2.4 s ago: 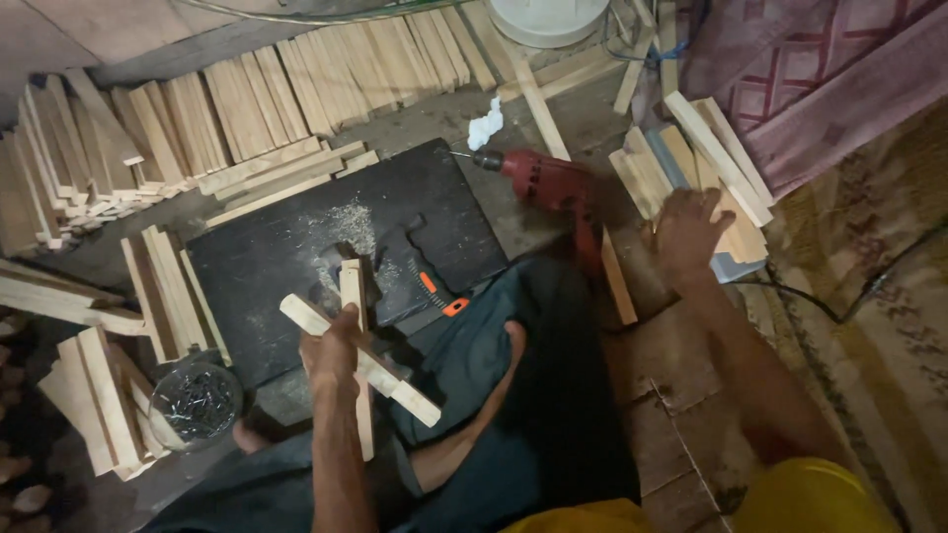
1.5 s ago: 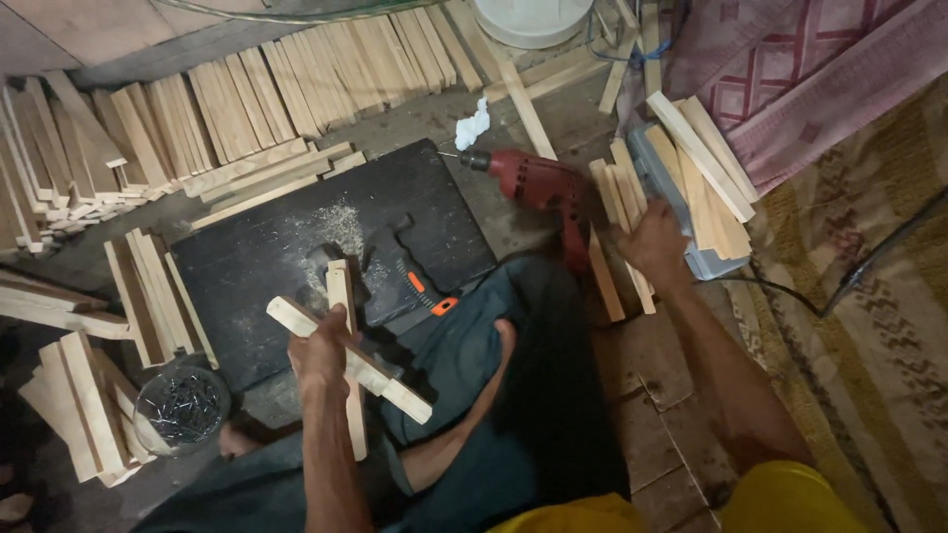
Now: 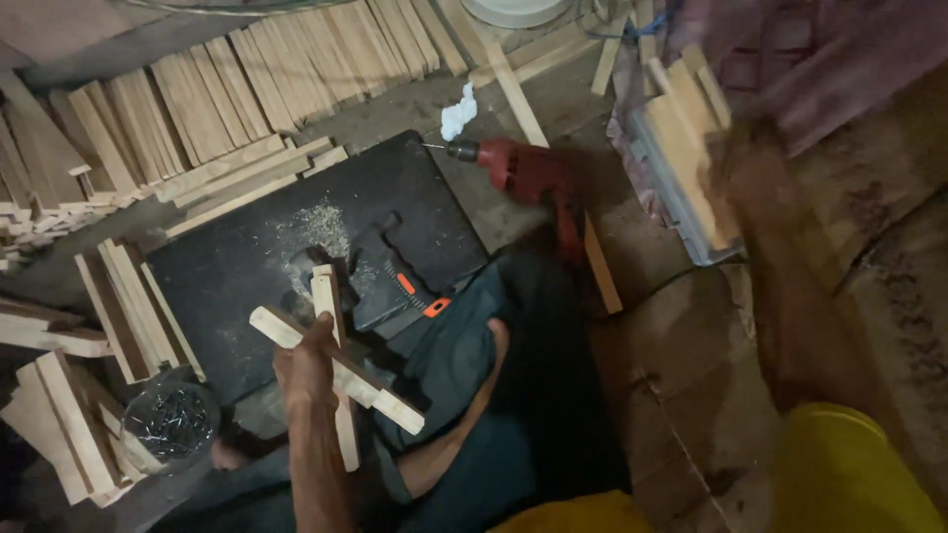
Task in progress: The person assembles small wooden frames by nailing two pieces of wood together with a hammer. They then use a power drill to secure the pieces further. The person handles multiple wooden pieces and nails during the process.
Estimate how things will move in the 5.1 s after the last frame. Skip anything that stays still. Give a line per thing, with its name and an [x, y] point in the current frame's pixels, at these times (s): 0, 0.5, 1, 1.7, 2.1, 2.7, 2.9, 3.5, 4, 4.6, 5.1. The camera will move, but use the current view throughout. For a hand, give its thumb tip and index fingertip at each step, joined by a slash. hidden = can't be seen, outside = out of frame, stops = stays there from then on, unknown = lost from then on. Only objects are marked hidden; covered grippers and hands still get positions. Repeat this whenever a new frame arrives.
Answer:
pair of joined wooden sticks: [336, 369] [339, 372] [337, 368] [343, 366] [349, 338] [328, 346] [325, 350] [333, 366] [328, 369] [324, 368] [320, 370]
claw hammer with black and orange handle: [400, 277] [400, 277] [400, 277] [400, 277] [400, 277] [400, 277] [400, 277] hidden hidden [416, 268] [327, 301]
bunch of yellowish wooden slats: [689, 170] [634, 198] [631, 181] [631, 203] stops
left hand: [326, 318]/[326, 335] [327, 320]/[326, 332] [330, 314]/[318, 328] [330, 315]/[312, 322] [336, 299]/[318, 319] [320, 320]/[302, 325] [322, 321]/[306, 326] [311, 321]/[292, 328] [304, 325]/[284, 330] [299, 324]/[277, 330] [302, 325]/[288, 336]
right hand: [736, 161]/[733, 134] [696, 169]/[737, 140] [623, 228]/[632, 204] [539, 233]/[551, 213] [138, 481]/[115, 479] [226, 453]/[206, 427] [183, 429]/[174, 414] [329, 276]/[328, 276] [314, 286]/[303, 283] [397, 284]/[407, 257] [331, 311]/[341, 317]

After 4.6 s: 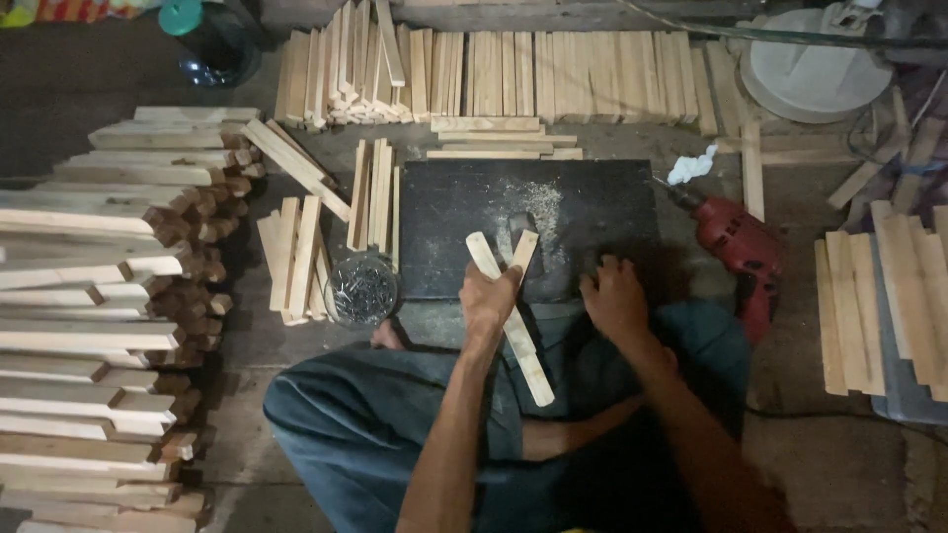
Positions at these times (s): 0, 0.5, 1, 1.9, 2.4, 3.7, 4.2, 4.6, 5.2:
pair of joined wooden sticks: [508, 314] [507, 313] [506, 316] [483, 311] [483, 311] [481, 311] [477, 313] [476, 315] [466, 266]
claw hammer with black and orange handle: [609, 274] [565, 259] [560, 266] [592, 305] [588, 292] [605, 302] [557, 283] [553, 281] [531, 272]
left hand: [517, 269]/[483, 266] [522, 270]/[489, 275] [522, 272]/[490, 273] [490, 328]/[469, 310] [463, 321]/[460, 314] [456, 323]/[455, 314] [457, 328]/[456, 316] [457, 328]/[455, 317] [450, 264]/[471, 288]
right hand: [585, 280]/[601, 262] [563, 268]/[559, 279] [551, 275]/[558, 282] [604, 313]/[602, 366] [587, 324]/[600, 301] [571, 319]/[582, 322] [553, 307]/[564, 309] [545, 307]/[552, 305] [532, 285]/[522, 315]

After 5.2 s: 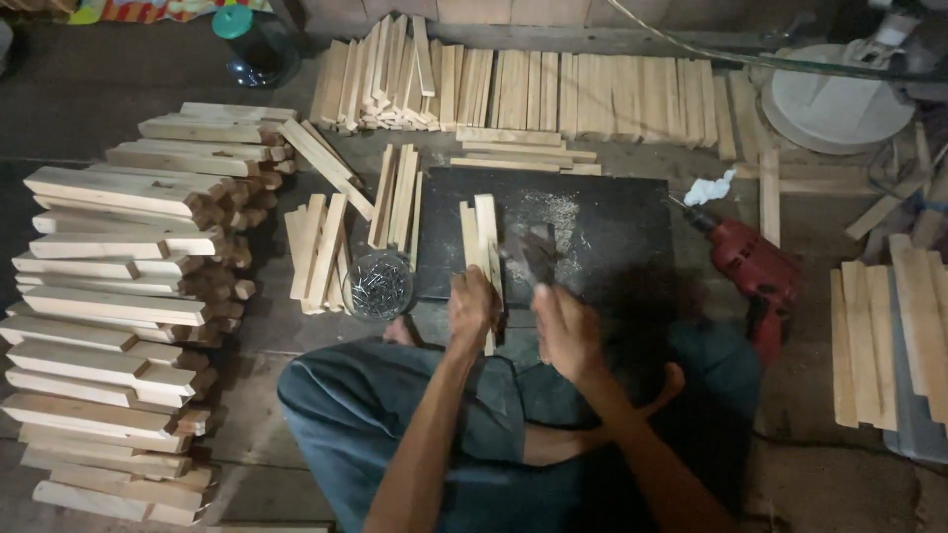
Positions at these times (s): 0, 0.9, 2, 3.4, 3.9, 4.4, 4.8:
pair of joined wooden sticks: [481, 266] [482, 238] hidden hidden hidden hidden hidden
claw hammer with black and orange handle: [545, 275] [607, 278] [632, 276] stops
left hand: [467, 263]/[485, 288] [504, 250]/[467, 235] [401, 336]/[387, 298] outside unknown
right hand: [545, 288]/[533, 317] [591, 280]/[603, 267] [631, 248]/[629, 267] unknown

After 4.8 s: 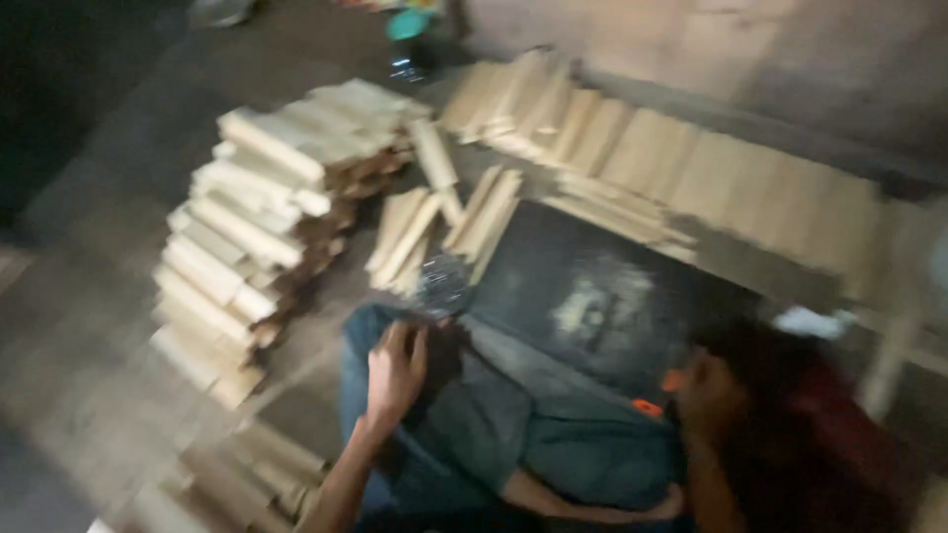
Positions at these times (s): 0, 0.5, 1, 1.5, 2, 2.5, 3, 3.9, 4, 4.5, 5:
pair of joined wooden sticks: hidden [258, 132] [304, 127] [552, 290] [550, 294] [552, 288] [560, 292] stops
left hand: [422, 329]/[416, 337] [329, 172]/[308, 178] [338, 169]/[342, 173] [539, 363]/[524, 346] [535, 365]/[524, 355] [561, 296]/[541, 283] [627, 162]/[619, 153] [642, 139]/[624, 132] [642, 141]/[622, 135] [643, 144]/[620, 137] [634, 145]/[615, 140]
right hand: [700, 352]/[694, 368] [708, 343]/[706, 368] [709, 348]/[705, 370] [702, 347]/[695, 371] [700, 353]/[692, 372] [697, 347]/[694, 373] [717, 310]/[719, 317] [715, 311]/[724, 310] [716, 311]/[725, 309] [871, 281]/[887, 277] [858, 270]/[854, 276]

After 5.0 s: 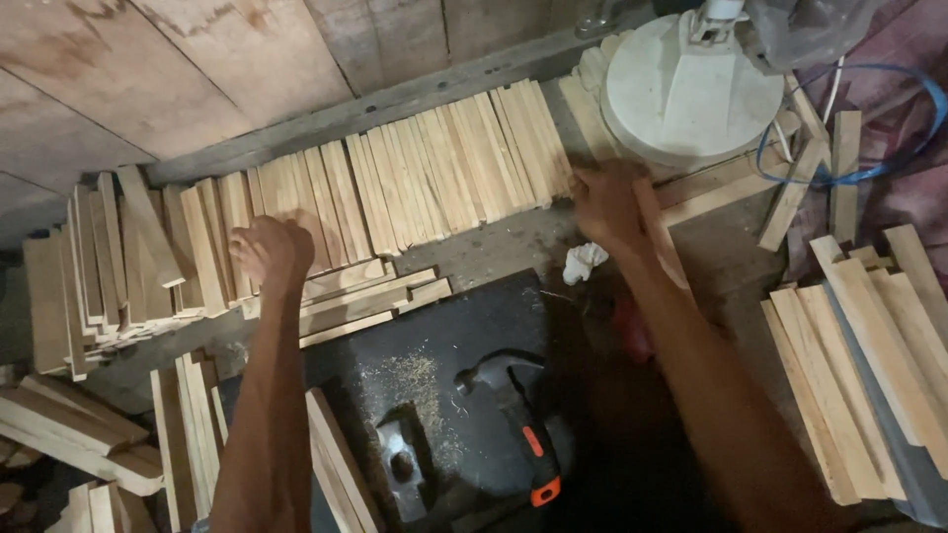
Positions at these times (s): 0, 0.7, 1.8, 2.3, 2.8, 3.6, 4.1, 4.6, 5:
small bunch of pale wooden slats: hidden hidden [249, 236] [244, 227] [250, 225] [225, 230] [266, 221] [270, 234] [260, 237]
left hand: [292, 226]/[269, 236] [277, 246]/[264, 250] [336, 195]/[312, 215] [265, 230]/[224, 228] [260, 244]/[245, 249] [243, 265]/[220, 257] [283, 240]/[254, 239] [281, 245]/[279, 235] [263, 248]/[258, 246]
right hand: [575, 184]/[577, 187] [535, 287]/[542, 276] [494, 321]/[494, 304] stops

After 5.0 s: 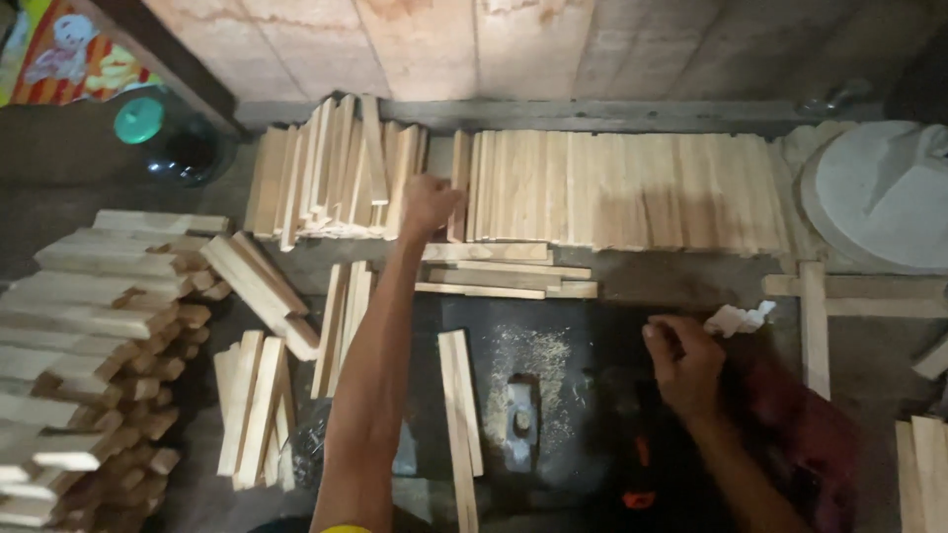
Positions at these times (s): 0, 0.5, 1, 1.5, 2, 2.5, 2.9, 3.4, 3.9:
thin wooden slat: [419, 170] [301, 300] [321, 319] [330, 323] stops
flat wooden slat: hidden hidden hidden [411, 157] [413, 165] [428, 183] [428, 178] stops
narrow wooden slat: hidden hidden hidden [425, 157] [430, 163] [465, 168] [457, 172] [462, 178] [462, 178]
left hand: [460, 191]/[453, 188] [302, 322]/[302, 328] [328, 331]/[303, 331] [425, 207]/[408, 185] [430, 196]/[410, 182] [472, 194]/[444, 180] [459, 189]/[454, 193] [448, 216]/[447, 202] [464, 229]/[454, 197]

